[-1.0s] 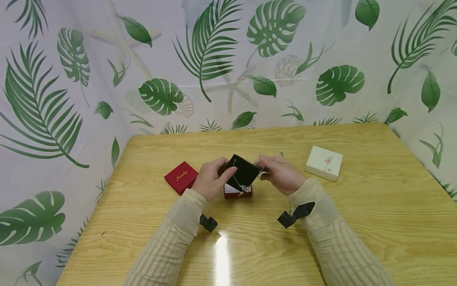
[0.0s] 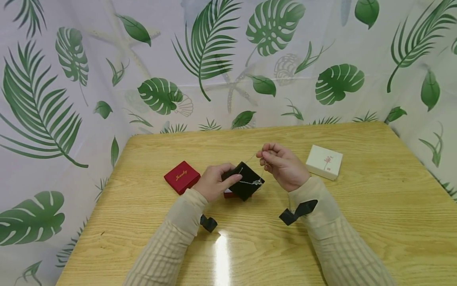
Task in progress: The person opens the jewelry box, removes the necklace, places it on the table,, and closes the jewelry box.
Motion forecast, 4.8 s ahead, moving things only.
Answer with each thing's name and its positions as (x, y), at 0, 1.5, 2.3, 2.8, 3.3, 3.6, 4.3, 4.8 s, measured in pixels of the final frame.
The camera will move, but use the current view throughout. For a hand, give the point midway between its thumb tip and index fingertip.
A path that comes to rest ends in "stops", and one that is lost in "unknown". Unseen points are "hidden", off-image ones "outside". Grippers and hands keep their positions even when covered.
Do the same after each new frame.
black foam insert: (243, 180) (238, 172) (236, 166) (236, 170) (235, 175) (235, 176) (237, 178) (240, 177)
silver necklace with pendant: (257, 182) (264, 172) (266, 172) (265, 171) (266, 170) (270, 168) (277, 166) (269, 168)
left hand: (247, 174) (240, 160) (238, 160) (236, 162) (236, 164) (236, 164) (235, 166) (252, 167)
right hand: (267, 151) (271, 147) (272, 146) (272, 147) (273, 145) (277, 142) (285, 139) (274, 143)

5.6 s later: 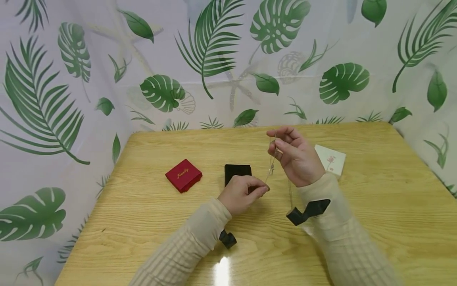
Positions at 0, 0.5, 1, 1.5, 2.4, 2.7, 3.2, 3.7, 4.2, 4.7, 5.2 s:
silver necklace with pendant: (271, 169) (272, 160) (275, 158) (267, 165) (261, 174) stops
left hand: (272, 185) (273, 188) (276, 197) (273, 201) (268, 207) (267, 206) (265, 209) (265, 210) (264, 201) (249, 178) (242, 171)
right hand: (279, 137) (281, 124) (276, 117) (269, 124) (264, 140) (263, 143) (262, 146) (261, 147) (264, 143) (269, 146) (266, 164)

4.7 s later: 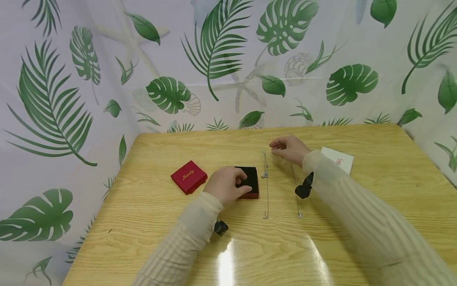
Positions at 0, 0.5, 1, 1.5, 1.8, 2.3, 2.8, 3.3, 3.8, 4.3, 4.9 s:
left hand: (254, 180) (248, 172) (245, 175) (244, 179) (245, 180) (246, 179) (246, 180) (245, 182) stops
right hand: (274, 148) (272, 166) (263, 176) (260, 179) stops

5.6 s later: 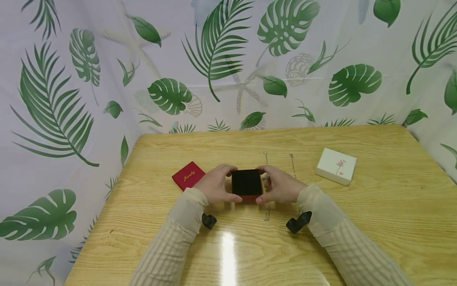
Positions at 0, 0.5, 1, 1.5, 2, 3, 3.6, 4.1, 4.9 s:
red jewelry box lid with gold lettering: (189, 176) (189, 176) (191, 177) (191, 178) (196, 170) (238, 172) (247, 177) stops
black foam insert: (246, 182) (249, 179) (249, 181) (248, 181) (249, 180) (257, 176) hidden hidden hidden
left hand: (246, 180) (222, 165) (199, 167) (201, 179) (205, 171) (243, 170) (252, 173) stops
right hand: (260, 180) (262, 179) (262, 180) (263, 180) (262, 179) (263, 174) (261, 176) (261, 176) (260, 169)

